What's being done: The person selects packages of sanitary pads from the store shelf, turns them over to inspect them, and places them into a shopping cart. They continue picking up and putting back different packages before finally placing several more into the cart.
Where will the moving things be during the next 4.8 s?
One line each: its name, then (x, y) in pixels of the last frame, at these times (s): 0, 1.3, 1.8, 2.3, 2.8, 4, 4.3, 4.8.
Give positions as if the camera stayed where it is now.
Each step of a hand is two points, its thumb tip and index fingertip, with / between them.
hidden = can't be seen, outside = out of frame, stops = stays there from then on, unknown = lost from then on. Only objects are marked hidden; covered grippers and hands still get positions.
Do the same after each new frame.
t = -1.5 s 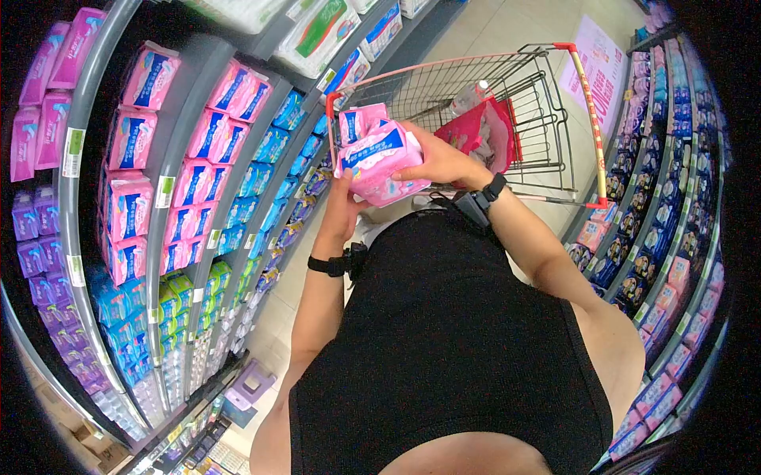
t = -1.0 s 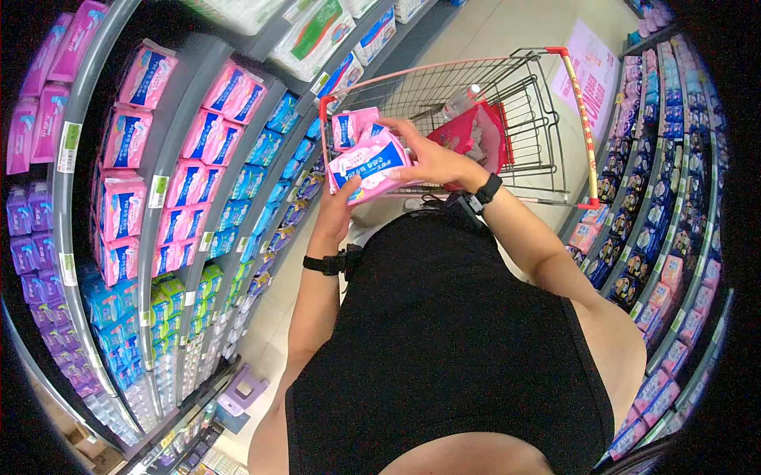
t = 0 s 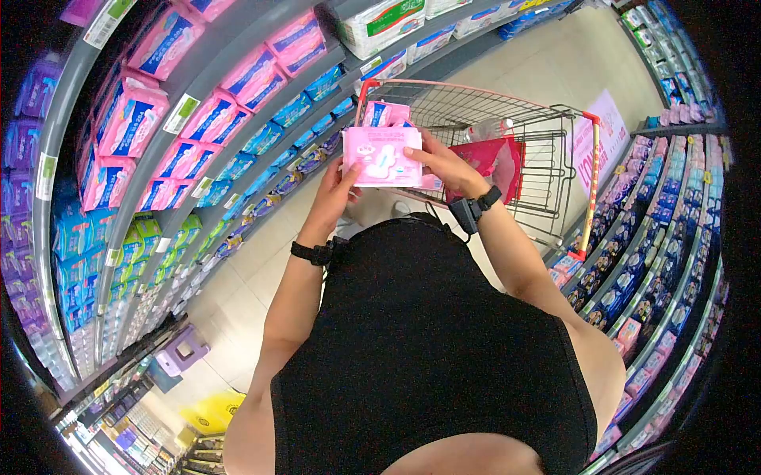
pink sanitary pad pack with blue label: (382, 157) (367, 169) (345, 158) (341, 155) (346, 162) stops
left hand: (356, 164)/(356, 159) (349, 171)/(340, 135) (316, 155)/(314, 141) (299, 154)/(300, 131) (322, 180)/(311, 138) (322, 181)/(317, 145) (327, 188)/(319, 145) (332, 192)/(324, 148)
right hand: (408, 146)/(404, 135) (406, 149)/(390, 166) (372, 147)/(374, 128) (365, 171)/(365, 122) (375, 171)/(368, 134) (382, 166)/(376, 130) (388, 166)/(380, 129) (383, 172)/(373, 133)

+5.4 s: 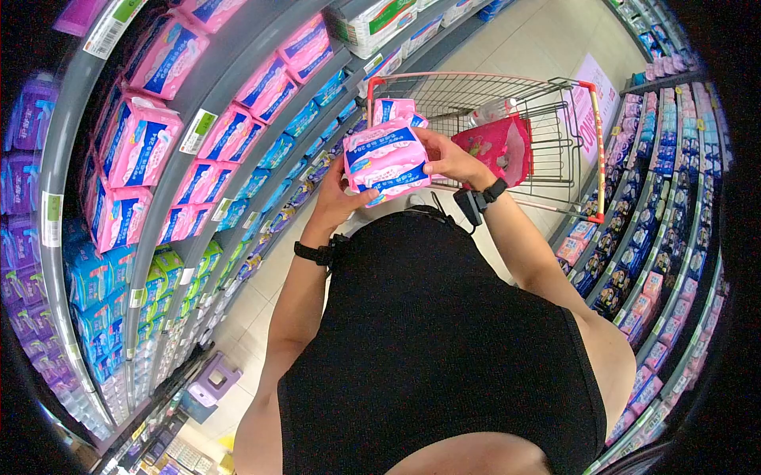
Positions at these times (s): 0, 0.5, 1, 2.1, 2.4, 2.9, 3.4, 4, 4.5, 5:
pink sanitary pad pack with blue label: (386, 160) (386, 161) (391, 153) (388, 164) (388, 169) (386, 154) (394, 149) (405, 179) (432, 171) (460, 147)
left hand: (378, 193)/(357, 150) (378, 191)/(353, 146) (359, 176)/(344, 138) (377, 198)/(358, 153) (378, 206)/(360, 153) (378, 185)/(365, 159) (387, 182)/(378, 172) (404, 221)/(386, 163) (432, 201)/(403, 144) (450, 183)/(433, 157)
right hand: (422, 172)/(399, 132) (414, 176)/(395, 136) (422, 160)/(405, 128) (414, 172)/(398, 137) (418, 181)/(394, 137) (411, 136)/(400, 127) (414, 179)/(407, 119) (442, 175)/(413, 155) (449, 153)/(432, 138) (488, 151)/(468, 159)

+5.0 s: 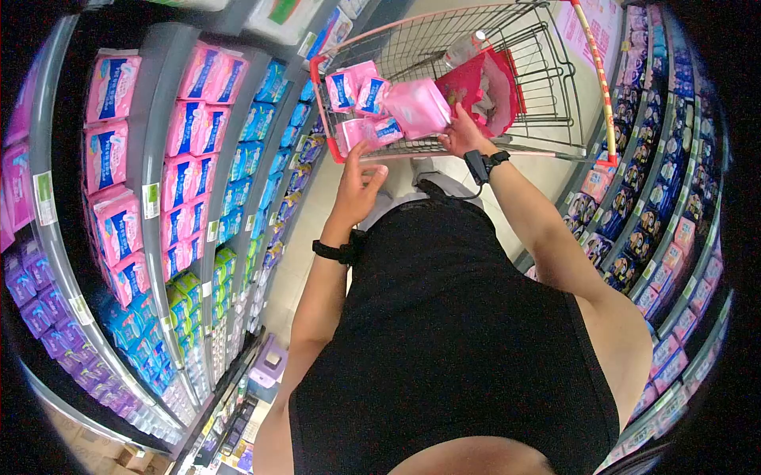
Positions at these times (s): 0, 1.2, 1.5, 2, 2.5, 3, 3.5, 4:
pink sanitary pad pack with blue label: (417, 108) hidden hidden hidden hidden hidden hidden (407, 81)
pink sanitary pad pack with blue label: (117, 226) (117, 226) (117, 226) (117, 226) (115, 228) (121, 229) (224, 208) (282, 230)
left hand: (385, 169)/(366, 141) (307, 211)/(302, 193) (260, 245)/(255, 231) (237, 291)/(236, 283) (233, 294)/(231, 287) (244, 276)/(241, 267) (273, 265)/(258, 247) (265, 241)/(255, 218)
right hand: (452, 104)/(431, 118) (333, 84)/(334, 92) (169, 153)/(176, 157) (93, 254)/(84, 250) (99, 224)/(102, 214) (127, 222)/(116, 224) (204, 188)/(213, 184) (281, 249)/(257, 199)

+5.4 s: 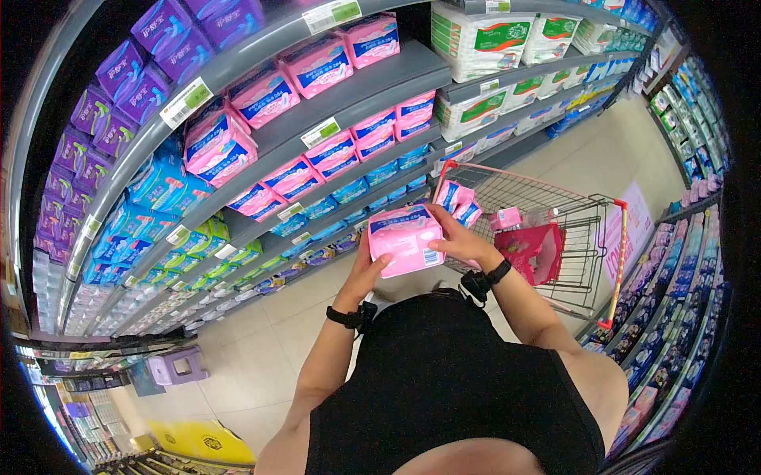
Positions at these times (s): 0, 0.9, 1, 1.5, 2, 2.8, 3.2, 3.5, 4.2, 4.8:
pink sanitary pad pack with blue label: (405, 240) (403, 233) (401, 230) (419, 225) (488, 225) stops
pink sanitary pad pack with blue label: (219, 147) (219, 147) (219, 147) (219, 147) (219, 147) (219, 147) (219, 147) (217, 151) (302, 249) (365, 249)
left hand: (390, 253)/(374, 224) (381, 240)/(371, 218) (373, 235)/(376, 224) (392, 231)/(397, 226) (422, 248)/(423, 242) (339, 252)/(343, 246) (289, 267)/(292, 262) (291, 288)/(297, 284) (267, 254)/(301, 242) (357, 270)/(334, 231)
right hand: (428, 248)/(424, 204) (421, 249)/(417, 203) (420, 249)/(416, 202) (431, 230)/(430, 198) (480, 247)/(475, 251) (363, 191)/(367, 194) (228, 149)/(228, 131) (230, 157)/(235, 143) (297, 251)/(307, 239) (367, 247)/(362, 219)

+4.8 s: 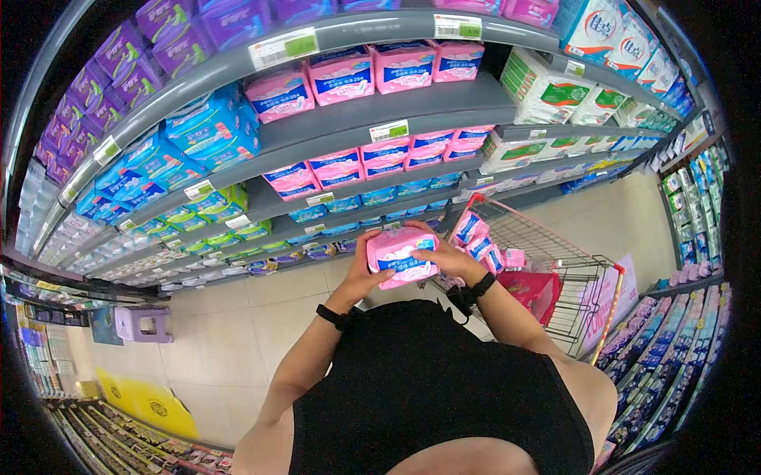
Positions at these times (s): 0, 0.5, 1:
pink sanitary pad pack with blue label: (402, 256) (448, 264) (491, 269)
left hand: (396, 275)/(379, 231) (442, 256)/(434, 246) (497, 267)/(482, 245)
right hand: (412, 255)/(406, 226) (472, 278)/(477, 225) (509, 289)/(508, 251)

